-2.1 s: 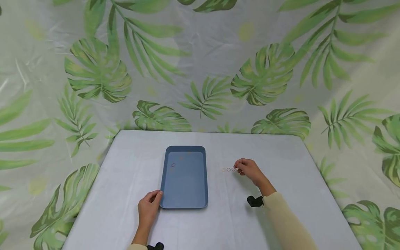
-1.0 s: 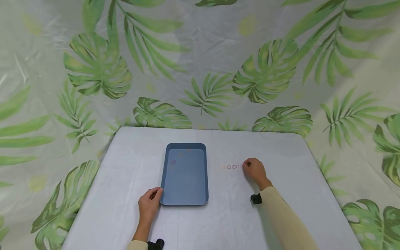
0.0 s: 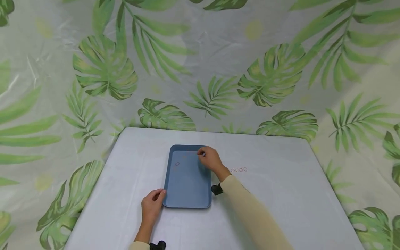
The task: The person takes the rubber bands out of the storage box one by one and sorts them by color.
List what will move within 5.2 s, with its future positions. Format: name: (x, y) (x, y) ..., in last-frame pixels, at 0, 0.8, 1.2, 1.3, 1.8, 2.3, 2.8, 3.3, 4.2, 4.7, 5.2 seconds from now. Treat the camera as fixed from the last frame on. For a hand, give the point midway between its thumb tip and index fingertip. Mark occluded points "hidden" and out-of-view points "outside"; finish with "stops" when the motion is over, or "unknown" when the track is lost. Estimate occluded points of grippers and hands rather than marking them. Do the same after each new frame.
red rubber band: (177, 164) (178, 164) (178, 167) (178, 167) (183, 158) (237, 163) (254, 162) (252, 166) (250, 170) stops
right hand: (201, 155) (181, 163) (182, 165) (182, 165) (188, 158) (240, 162) (258, 161) (257, 166) (254, 168) (246, 159) (219, 159)

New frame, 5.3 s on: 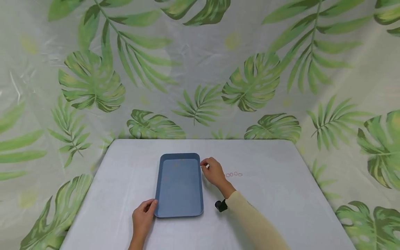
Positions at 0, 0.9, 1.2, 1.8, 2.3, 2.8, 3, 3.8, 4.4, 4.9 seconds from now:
yellow rubber band: (166, 179) (166, 179) (167, 178) (168, 180) (182, 158) (216, 166) (216, 172) (214, 174) hidden hidden
right hand: (204, 165) (173, 175) (170, 177) (172, 177) (188, 158) (219, 164) (219, 171) (216, 173) (216, 167) (194, 160)

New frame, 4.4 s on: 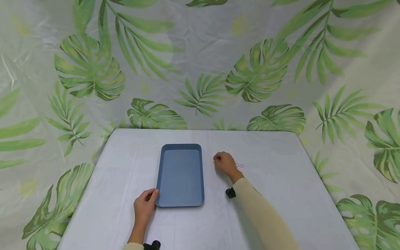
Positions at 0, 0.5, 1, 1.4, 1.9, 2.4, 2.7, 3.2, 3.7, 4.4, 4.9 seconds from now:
orange rubber band: (177, 156) (177, 156) (177, 156) (177, 157) (176, 162) (173, 155) (199, 156) (222, 167) (218, 170) stops
right hand: (218, 159) (195, 152) (182, 156) (180, 157) (179, 160) (178, 154) (202, 155) (225, 166) (221, 169) (219, 168) (196, 154)

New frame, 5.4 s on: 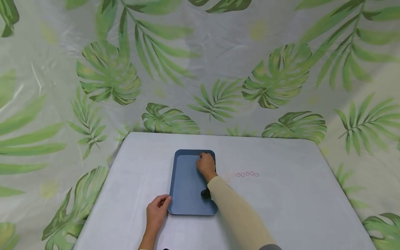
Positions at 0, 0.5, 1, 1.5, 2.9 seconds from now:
orange rubber band: (198, 156) (197, 158) (189, 161) (240, 187) hidden
right hand: (202, 158) (201, 158) (195, 160) (242, 185) unknown

